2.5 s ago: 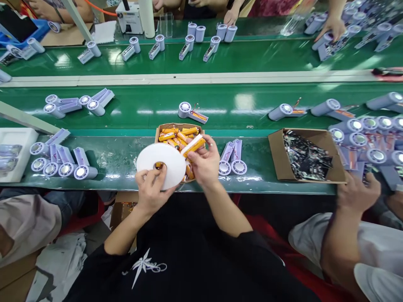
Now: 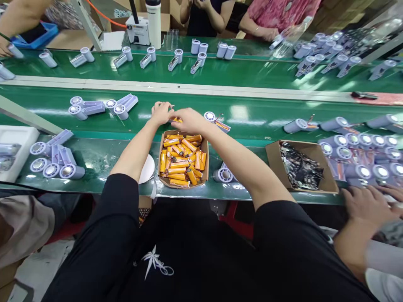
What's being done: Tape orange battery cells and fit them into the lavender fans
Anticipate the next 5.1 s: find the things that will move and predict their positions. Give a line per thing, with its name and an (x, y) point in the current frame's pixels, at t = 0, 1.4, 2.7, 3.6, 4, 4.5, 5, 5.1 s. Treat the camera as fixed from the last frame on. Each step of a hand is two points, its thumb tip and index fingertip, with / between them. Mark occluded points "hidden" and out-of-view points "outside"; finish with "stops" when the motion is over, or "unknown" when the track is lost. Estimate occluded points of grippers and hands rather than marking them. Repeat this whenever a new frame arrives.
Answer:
white tape roll: (147, 169) (147, 169) (131, 151) (156, 160) (156, 162) (128, 168) (137, 170) (137, 170)
lavender handheld fan: (171, 116) (184, 118) (215, 115) stops
lavender handheld fan: (127, 107) (127, 107) (127, 107) (127, 107) (127, 107) (127, 107) (169, 105) (170, 107)
orange battery cell: hidden (189, 120) (222, 118) stops
orange battery cell: hidden hidden hidden (186, 161) (196, 164) (252, 155) (267, 161) (270, 163)
left hand: (171, 111)/(171, 108) (173, 128)/(174, 118) (142, 172)/(132, 154) (154, 178)/(159, 165) (171, 181)/(159, 167) (136, 176)/(130, 163) (174, 117)/(171, 113) (170, 120)/(171, 113)

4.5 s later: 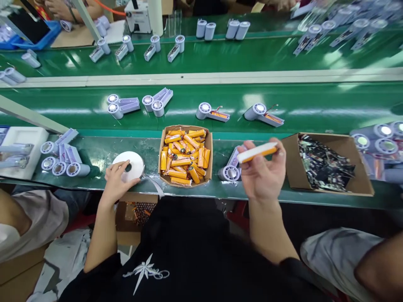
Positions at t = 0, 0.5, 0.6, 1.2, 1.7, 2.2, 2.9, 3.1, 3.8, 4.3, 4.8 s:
white tape roll: (128, 166) (136, 169) (136, 169) (136, 169) (136, 169) (136, 169) (127, 168) (124, 163) (145, 150) (155, 149) (169, 173)
lavender handheld fan: (162, 102) (168, 100) (169, 102) (179, 114) (183, 115) (184, 112) (212, 109) stops
orange battery cell: (258, 153) (268, 160) (272, 166) (212, 119) (189, 113) (189, 115) (217, 113) stops
orange battery cell: hidden hidden hidden hidden hidden hidden (204, 132) (187, 150) (178, 162) (194, 163) (207, 149)
left hand: (137, 174)/(132, 161) (175, 112)/(172, 107) (172, 115)/(173, 107) (176, 117)/(176, 117) (183, 105)/(183, 106) (184, 105)/(186, 102) (132, 182)/(130, 170) (135, 180)/(131, 168) (149, 169)/(149, 156) (145, 169)/(160, 158) (174, 189)/(170, 174)
right hand: (260, 151)/(276, 140) (268, 162)/(290, 155) (270, 164)/(291, 153) (205, 117)/(211, 103) (188, 115)/(186, 108) (187, 117)/(184, 112) (204, 136)/(199, 133) (188, 153)/(180, 153) (170, 184)/(167, 171) (191, 175)/(184, 154) (212, 144)/(211, 137)

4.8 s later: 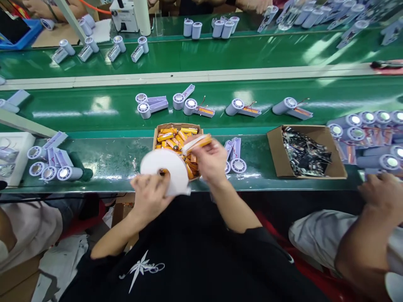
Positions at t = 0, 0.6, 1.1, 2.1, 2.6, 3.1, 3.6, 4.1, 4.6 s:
white tape roll: (163, 171) (116, 167) (116, 167) (116, 167) (116, 167) (116, 167) (116, 167) (119, 171) (123, 157)
lavender handheld fan: (183, 98) (189, 89) (234, 79) (236, 125) (235, 123) (235, 113) (250, 120) stops
lavender handheld fan: (152, 107) (152, 107) (152, 107) (152, 107) (152, 107) (180, 106) (132, 136) (130, 139) (130, 139)
lavender handheld fan: (150, 99) (150, 99) (150, 99) (150, 99) (150, 99) (180, 100) (130, 128) (127, 123) (127, 123)
orange battery cell: (197, 144) (268, 145) (305, 155) (249, 122) (239, 126) (244, 114) (261, 123) stops
left hand: (169, 186)/(164, 172) (180, 119)/(186, 100) (199, 102)/(212, 97) (223, 126)/(223, 126) (232, 119)/(232, 120) (177, 117)/(182, 105) (130, 145)/(130, 128) (123, 189)/(123, 175) (135, 175)/(126, 160)
right hand: (202, 140)/(201, 133) (247, 154)/(256, 141) (266, 168)/(272, 158) (235, 129)/(237, 119) (230, 132)/(227, 127) (235, 119)/(231, 118) (218, 168)/(213, 167) (182, 182)/(177, 176) (156, 201)/(153, 193)

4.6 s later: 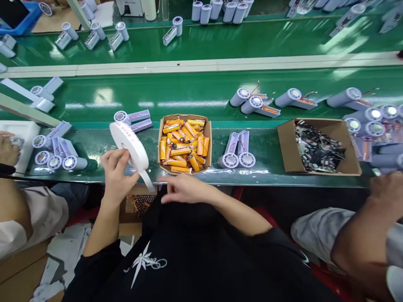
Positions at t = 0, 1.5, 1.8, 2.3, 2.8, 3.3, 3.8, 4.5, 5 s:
white tape roll: (129, 146) (174, 154) (134, 170) (132, 167) (132, 167) (132, 167) (132, 167) (126, 172) (108, 152)
lavender handheld fan: (139, 127) (139, 127) (139, 127) (142, 126) (168, 95) (169, 95) (176, 94) (208, 87) (208, 87)
orange battery cell: hidden (210, 144) (272, 126) (269, 153) (199, 86) (177, 93) (181, 96) (218, 89) (218, 89)
left hand: (140, 165)/(131, 150) (172, 172)/(175, 158) (139, 186)/(140, 171) (137, 134)/(140, 130) (165, 105)/(166, 103) (170, 93)/(170, 95) (174, 91)/(176, 92) (130, 189)/(132, 174) (135, 166)/(122, 155)
right hand: (161, 192)/(159, 184) (202, 141)/(207, 136) (262, 125)/(269, 118) (250, 156)/(267, 139) (193, 94)/(197, 80) (177, 103)/(174, 95) (180, 103)/(177, 100) (195, 154)/(192, 155) (157, 200)/(159, 196)

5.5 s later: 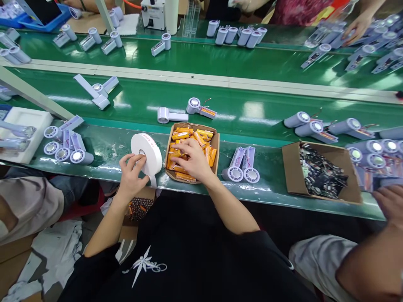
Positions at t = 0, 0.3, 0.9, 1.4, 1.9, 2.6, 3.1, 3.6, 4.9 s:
white tape roll: (147, 154) (155, 154) (167, 153) (171, 164) (131, 155) (131, 155) (131, 155) (131, 155) (145, 150)
lavender handheld fan: (171, 116) (171, 116) (171, 116) (171, 116) (171, 116) (188, 115) (191, 114) (195, 114) (250, 111)
orange battery cell: hidden (204, 150) (192, 160) (201, 151) (246, 157) (231, 126) (197, 115) (198, 116) (259, 116)
left hand: (144, 170)/(148, 158) (148, 172)/(156, 160) (156, 171)/(169, 157) (179, 182)/(173, 167) (171, 123)/(172, 118) (180, 121)/(181, 122) (191, 111)/(191, 112) (192, 112)/(195, 109) (141, 164)/(140, 154)
right hand: (171, 155)/(172, 148) (200, 151)/(199, 144) (186, 167)/(188, 148) (210, 145)/(208, 137) (245, 161)/(252, 152) (225, 131)/(231, 118) (195, 121)/(191, 116) (196, 121)/(194, 117) (155, 199)/(156, 199)

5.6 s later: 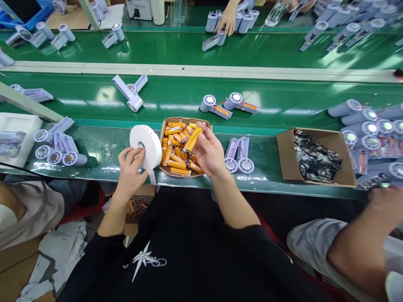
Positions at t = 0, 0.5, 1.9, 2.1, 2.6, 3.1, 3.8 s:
white tape roll: (145, 146) (160, 150) (134, 155) stops
lavender handheld fan: (128, 93) (128, 93) (171, 104) (176, 110) (180, 111) (185, 110) (191, 110)
orange battery cell: (192, 140) (189, 150) (265, 159) (234, 123) (190, 101) (190, 109) (196, 111)
left hand: (144, 165)/(147, 151) (150, 166)/(163, 154) (166, 110)/(169, 109) (171, 112)/(173, 113) (178, 116)/(178, 115) (179, 116)/(180, 116) (190, 114)/(187, 115)
right hand: (194, 137)/(189, 126) (187, 155)/(181, 135) (264, 160)/(274, 149) (230, 135)/(246, 115) (185, 107)/(185, 99) (189, 115)/(188, 111) (195, 117)/(192, 110)

